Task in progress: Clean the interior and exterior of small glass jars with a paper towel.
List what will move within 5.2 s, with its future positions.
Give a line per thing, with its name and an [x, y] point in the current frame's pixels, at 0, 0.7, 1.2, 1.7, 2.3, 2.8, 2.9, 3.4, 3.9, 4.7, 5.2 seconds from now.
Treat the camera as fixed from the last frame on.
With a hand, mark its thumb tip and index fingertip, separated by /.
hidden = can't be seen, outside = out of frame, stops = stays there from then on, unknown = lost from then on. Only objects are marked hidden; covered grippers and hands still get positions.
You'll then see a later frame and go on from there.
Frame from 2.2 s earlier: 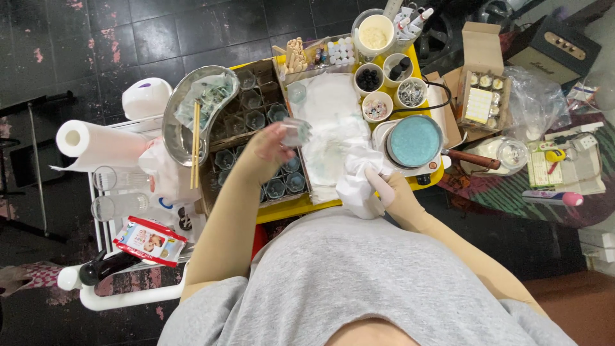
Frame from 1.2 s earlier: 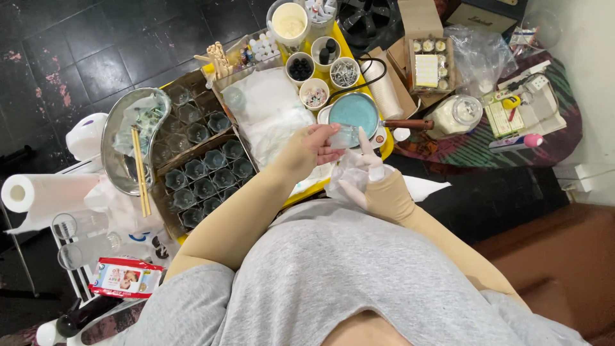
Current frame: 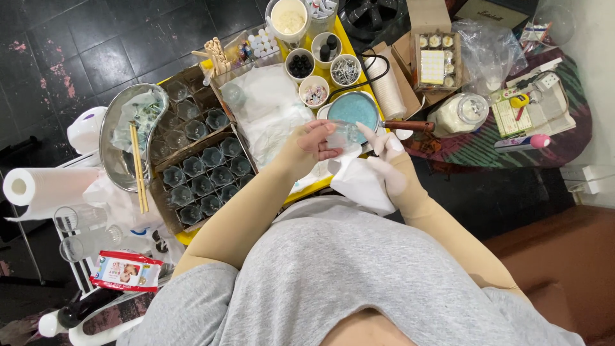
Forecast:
white paper towel sheet: [361, 183] [353, 184] [351, 179] [313, 147] [283, 165] [280, 164] [283, 166] [313, 169] [300, 147] [319, 162] [311, 164]
small hexagonal glass jar: [342, 136] [335, 124] [308, 146] [279, 159] [264, 163] [269, 165] [267, 163] [269, 159] [271, 154] [279, 170] [270, 161]
left hand: [331, 126]/[337, 127] [319, 115]/[335, 117] [294, 128]/[322, 135] [272, 173]/[268, 157] [271, 175]/[261, 151] [271, 177]/[241, 129] [277, 182]/[239, 134] [292, 189]/[277, 158] [276, 173]/[265, 137] [293, 185]/[275, 154] [286, 177]/[261, 153]
right hand: [369, 162]/[381, 153] [350, 187]/[363, 172] [353, 175]/[357, 171] [309, 154]/[303, 135] [283, 151]/[278, 143] [283, 163]/[275, 157] [281, 154]/[272, 151] [294, 139]/[287, 148] [294, 155]/[284, 137] [300, 182]/[294, 148] [290, 177]/[286, 140]

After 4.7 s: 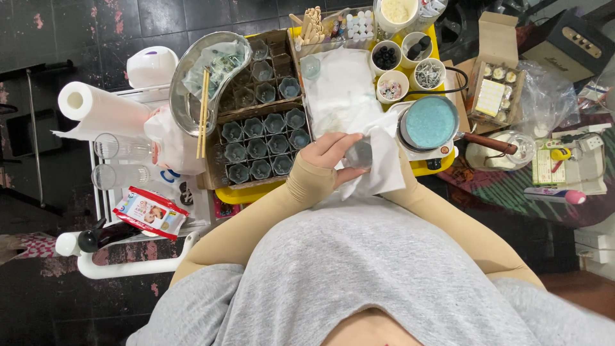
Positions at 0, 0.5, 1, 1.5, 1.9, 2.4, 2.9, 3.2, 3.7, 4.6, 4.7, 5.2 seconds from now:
white paper towel sheet: [382, 159] [379, 157] [369, 153] [378, 158] [358, 168] [365, 167] [371, 140] [389, 140] [388, 158] [370, 153] [372, 153] [380, 151]
small hexagonal glass jar: [357, 154] [348, 143] [351, 150] [354, 145] [346, 157] [348, 153] [344, 154] [334, 126] [336, 65] stops
small hexagonal glass jar: [289, 88] [289, 88] [289, 88] [289, 88] [289, 88] [289, 88] [289, 88] [289, 88] [289, 88] [289, 88] [289, 88] [284, 75]
left hand: [363, 173]/[360, 136] [359, 163]/[341, 132] [358, 171]/[347, 149] [354, 156]/[348, 139] [349, 177]/[347, 146] [344, 163]/[341, 145] [336, 151]/[344, 147] [337, 140]/[327, 126] [340, 82]/[326, 60] [299, 93]/[274, 82] [300, 94]/[276, 84] [298, 91]/[267, 80]
right hand: [355, 173]/[362, 138] [355, 165]/[359, 128] [361, 163]/[360, 133] [358, 156]/[356, 143] [361, 145]/[345, 153] [366, 142]/[363, 136] [365, 149]/[360, 136] [389, 140]/[378, 133] [399, 154]/[390, 147] [376, 150]/[366, 147] [380, 151]/[370, 148] [387, 151]/[376, 150]

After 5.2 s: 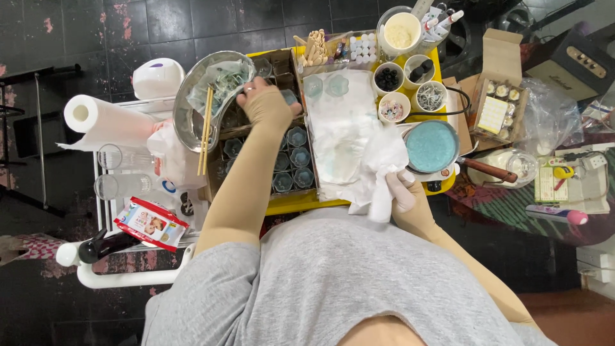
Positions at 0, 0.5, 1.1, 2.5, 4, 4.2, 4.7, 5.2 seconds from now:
white paper towel sheet: [381, 175] [372, 174] [368, 171] [376, 172] [387, 171] [390, 170] [419, 162] [391, 176]
small hexagonal glass jar: [287, 98] [316, 142] [342, 180] [347, 184] [355, 201] [361, 206] [360, 194] [370, 176]
left hand: [301, 112]/[271, 100] [306, 138]/[318, 132] [334, 168]/[347, 163] [336, 187]/[349, 165] [355, 214]/[362, 191] [354, 219]/[364, 189] [327, 184]/[357, 165] [365, 179]/[361, 156]
right hand: [388, 175]/[377, 173] [378, 179]/[372, 172] [366, 177]/[361, 167] [378, 155]/[367, 159] [378, 182]/[374, 173] [387, 169]/[380, 167] [403, 187]/[398, 168] [379, 188]/[376, 176]

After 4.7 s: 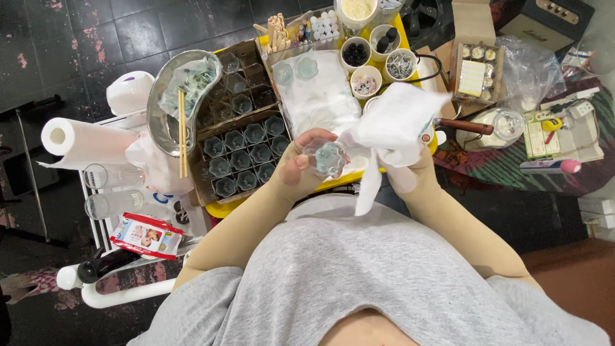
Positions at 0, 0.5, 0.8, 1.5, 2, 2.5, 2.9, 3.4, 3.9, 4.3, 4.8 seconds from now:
white paper towel sheet: [394, 127] [370, 148] [375, 147] [363, 154] [359, 181] [359, 179] [349, 182] [349, 184] [353, 176] [352, 176] [353, 169]
small hexagonal glass jar: [327, 158] [338, 142] [338, 134] [344, 152] [321, 88] [319, 70] [331, 69] stops
small hexagonal glass jar: [241, 104] [241, 104] [241, 104] [241, 104] [241, 104] [241, 104] [241, 104] hidden hidden hidden [246, 118]
left hand: [302, 160]/[331, 139] [343, 153]/[336, 131] [327, 130]/[330, 123] [351, 165]/[347, 141] [328, 99]/[321, 67] [325, 91]/[320, 61] [247, 117]/[231, 108] [257, 115]/[232, 108] [259, 114]/[232, 105] [262, 114]/[234, 116] [243, 122]/[245, 123]
right hand: [381, 155]/[374, 137] [361, 161]/[355, 150] [354, 182]/[353, 163] [357, 151]/[354, 136] [359, 161]/[351, 166] [363, 166]/[353, 174] [353, 161]/[345, 173] [357, 163]/[355, 182] [360, 157]/[354, 172] stops

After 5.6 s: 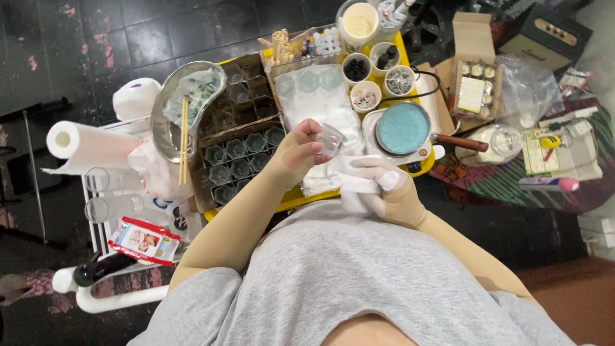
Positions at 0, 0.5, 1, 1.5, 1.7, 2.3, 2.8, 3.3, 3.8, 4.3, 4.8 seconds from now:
white paper towel sheet: [357, 185] [382, 192] [391, 196] [396, 191] [388, 200] [392, 191] [373, 147] [351, 129] [349, 147] [350, 137] [333, 161]
small hexagonal glass jar: [329, 140] [385, 133] [396, 142] [393, 140] [388, 134] [371, 142] [337, 148] [327, 150] [319, 141] [316, 138] [312, 139]
left hand: [319, 145]/[322, 132] [383, 146]/[373, 124] [394, 152]/[383, 134] [393, 152]/[382, 131] [386, 142]/[376, 130] [356, 132]/[371, 130] [330, 165]/[328, 140] [322, 150]/[327, 137] [318, 150]/[314, 134] [324, 154]/[315, 131] [334, 167]/[314, 140]
right hand: [361, 190]/[356, 175] [395, 194]/[389, 172] [386, 182]/[419, 135] [397, 176]/[413, 139] [383, 189]/[420, 148] [395, 187]/[394, 176] [393, 131]/[376, 122] [348, 144]/[341, 137] [339, 154]/[336, 145] [348, 151]/[342, 141] [341, 142]/[328, 140]

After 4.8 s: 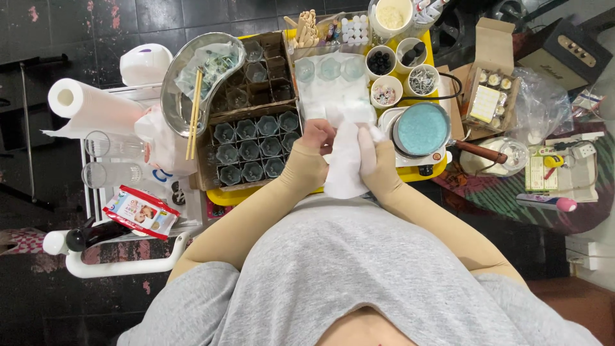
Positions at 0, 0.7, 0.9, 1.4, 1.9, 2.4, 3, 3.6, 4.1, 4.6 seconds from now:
white paper towel sheet: [348, 154] [353, 174] [359, 168] [353, 169] [368, 128] [362, 134] [372, 143] [362, 156] [368, 171] [364, 163]
small hexagonal glass jar: [331, 130] [324, 131] [332, 141] [341, 147] [339, 140] [333, 140] [326, 139] [344, 144] [314, 96] [313, 94]
left hand: [348, 161]/[332, 131] [311, 127]/[315, 115] [319, 134]/[327, 124] [332, 142]/[334, 133] [325, 134]/[335, 129] [319, 131]/[336, 128] [308, 129]/[324, 120] [339, 152]/[337, 137] [323, 107]/[308, 75] [296, 123]/[283, 104]
right hand: [359, 135]/[344, 133] [352, 155]/[350, 148] [368, 146]/[362, 140] [362, 149]/[358, 140] [375, 134]/[368, 127] [360, 168]/[344, 161] [381, 155]/[380, 137] [371, 136]/[366, 132] [381, 169]/[376, 162] [382, 159]/[375, 150]

